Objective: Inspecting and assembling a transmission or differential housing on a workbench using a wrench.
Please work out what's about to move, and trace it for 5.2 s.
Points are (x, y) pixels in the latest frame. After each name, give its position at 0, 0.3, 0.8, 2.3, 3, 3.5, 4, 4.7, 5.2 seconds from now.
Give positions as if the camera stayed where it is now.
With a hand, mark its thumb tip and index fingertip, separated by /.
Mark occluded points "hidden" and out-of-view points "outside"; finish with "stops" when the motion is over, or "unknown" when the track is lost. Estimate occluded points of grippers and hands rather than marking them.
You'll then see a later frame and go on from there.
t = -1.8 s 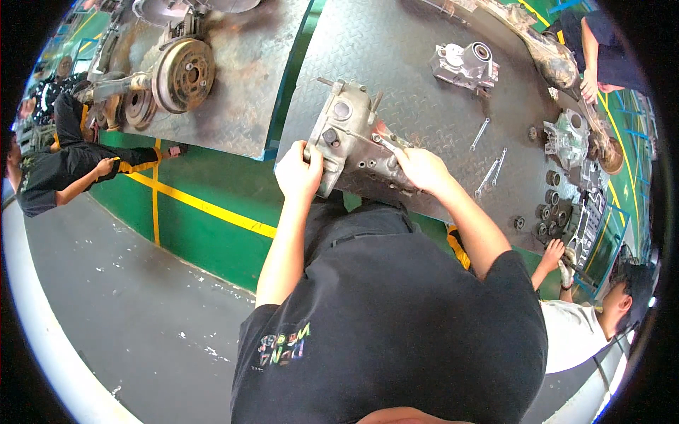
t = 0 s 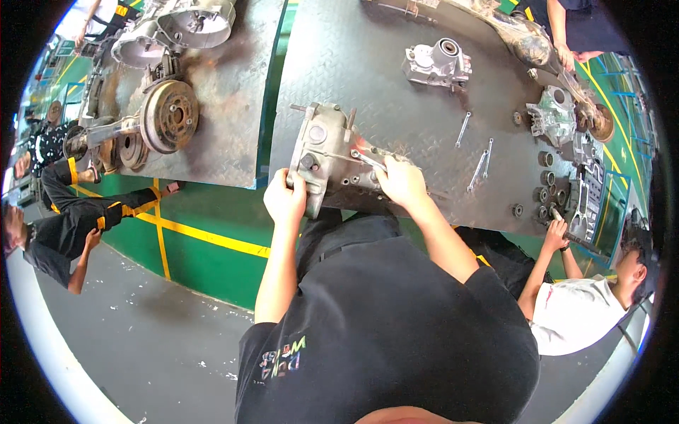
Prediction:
silver combination wrench: (381, 166) (380, 166) (376, 134) (373, 130) (382, 159) (375, 136) (373, 132) (391, 144) (375, 137)
right hand: (377, 170)/(390, 169) (379, 166)/(388, 168) (372, 142)/(389, 134) (369, 143)/(383, 131) (381, 156)/(387, 173) (369, 143)/(387, 132) (368, 142)/(383, 130) (390, 149)/(393, 157) (377, 139)/(382, 133)

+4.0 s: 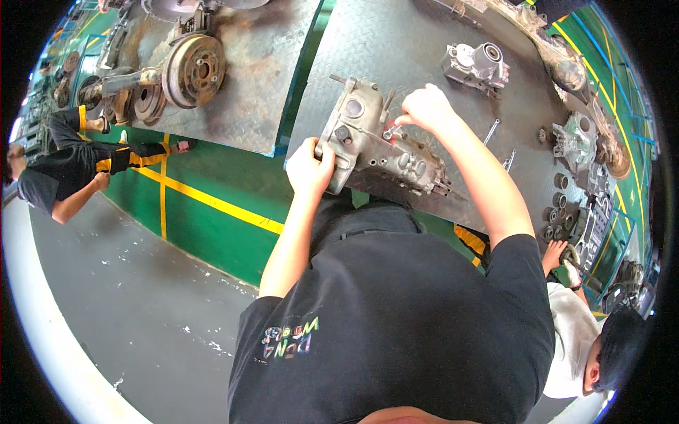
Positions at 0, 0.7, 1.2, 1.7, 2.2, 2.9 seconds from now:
silver combination wrench: (405, 118) (422, 132) (407, 122) (407, 153) (414, 136) (406, 153)
right hand: (400, 126)/(416, 117) (421, 137)/(422, 146) (409, 125)/(415, 120) (409, 160)/(416, 165) (416, 138)/(421, 136) (405, 155)/(414, 162)

